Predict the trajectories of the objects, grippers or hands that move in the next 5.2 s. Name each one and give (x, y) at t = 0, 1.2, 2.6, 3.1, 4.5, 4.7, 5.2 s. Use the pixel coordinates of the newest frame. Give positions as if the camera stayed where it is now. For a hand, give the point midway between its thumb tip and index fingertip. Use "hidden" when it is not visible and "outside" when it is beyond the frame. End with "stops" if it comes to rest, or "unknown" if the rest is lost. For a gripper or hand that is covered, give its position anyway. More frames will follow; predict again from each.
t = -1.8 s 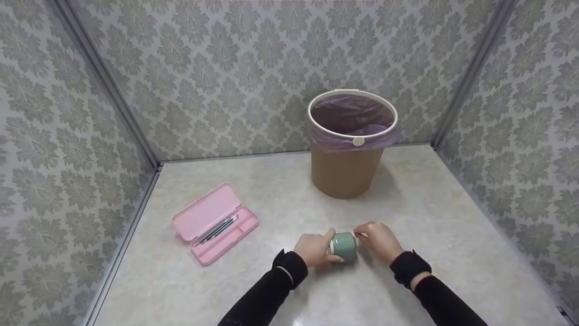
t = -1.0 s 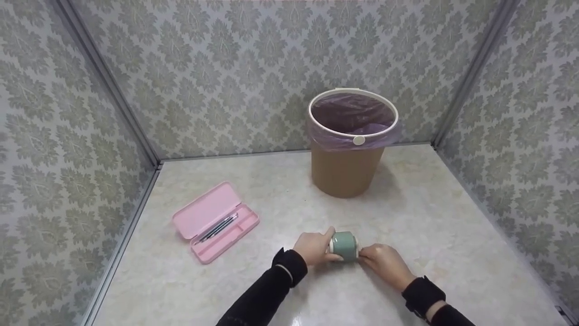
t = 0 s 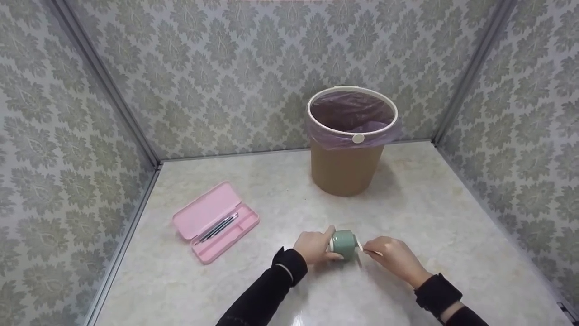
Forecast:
right hand: (359, 250) (351, 235) (359, 252) (356, 230) (354, 252) (355, 254) (359, 251)

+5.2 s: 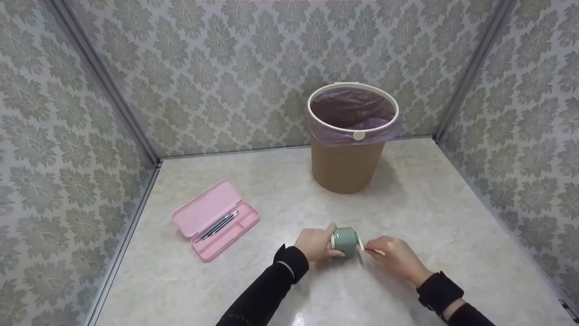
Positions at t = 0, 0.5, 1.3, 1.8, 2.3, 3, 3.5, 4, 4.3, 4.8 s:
right hand: (360, 248) (358, 230) (352, 234) (355, 249) (360, 250) (358, 230) (352, 222) (350, 228) (356, 238) (355, 243)

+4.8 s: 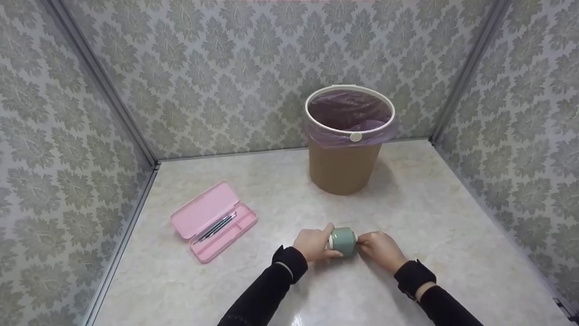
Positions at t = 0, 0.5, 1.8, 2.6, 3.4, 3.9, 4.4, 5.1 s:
left hand: (330, 241) (330, 241) (329, 240) (308, 242) stops
right hand: (352, 244) (351, 234) (329, 241) (334, 242) stops

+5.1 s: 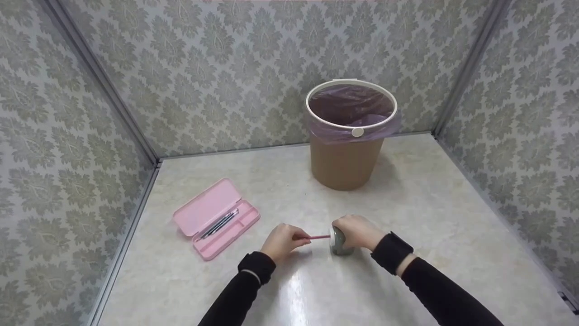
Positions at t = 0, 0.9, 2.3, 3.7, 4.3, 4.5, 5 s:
red pencil: (314, 237) (312, 238) (293, 233) (314, 200) (316, 199) (320, 201) (322, 203)
left hand: (306, 239) (304, 239) (279, 239) (308, 213) (312, 214) (314, 215) (318, 216)
right hand: (338, 238) (338, 238) (338, 238) (333, 233) (325, 205) (319, 201) (315, 204)

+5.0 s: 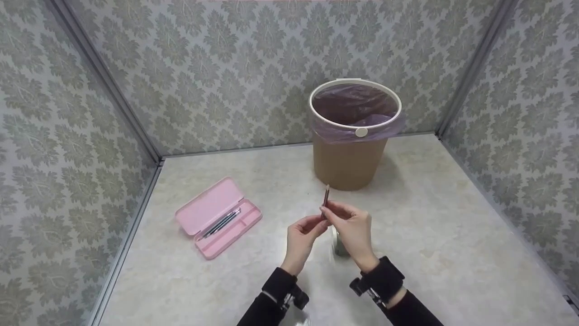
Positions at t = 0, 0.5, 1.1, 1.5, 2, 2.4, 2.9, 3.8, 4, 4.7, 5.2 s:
red pencil: (325, 203) (325, 211) (313, 221) (306, 222) (296, 227) (296, 223) (287, 232) (252, 222) (249, 219) (242, 214) (229, 223)
left hand: (321, 216) (308, 212) (306, 222) (294, 226) (293, 225) (287, 226) (277, 234) (197, 252) (195, 251) (204, 244) (204, 245)
right hand: (318, 204) (318, 211) (317, 218) (307, 217) (299, 222) (300, 215) (298, 219) (263, 211) (256, 210) (248, 205) (237, 213)

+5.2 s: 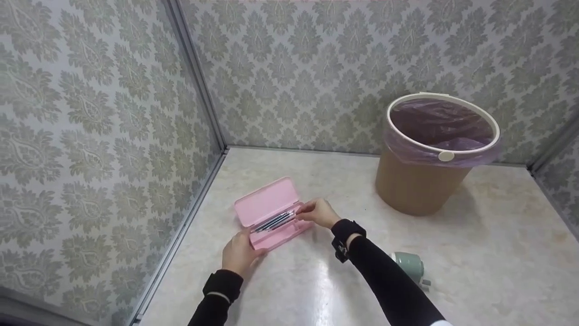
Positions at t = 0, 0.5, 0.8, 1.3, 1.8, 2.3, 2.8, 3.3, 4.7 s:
right hand: (291, 214) (286, 215) (286, 218) (288, 216) (288, 213) (287, 213) (290, 213) (296, 212) (400, 258)

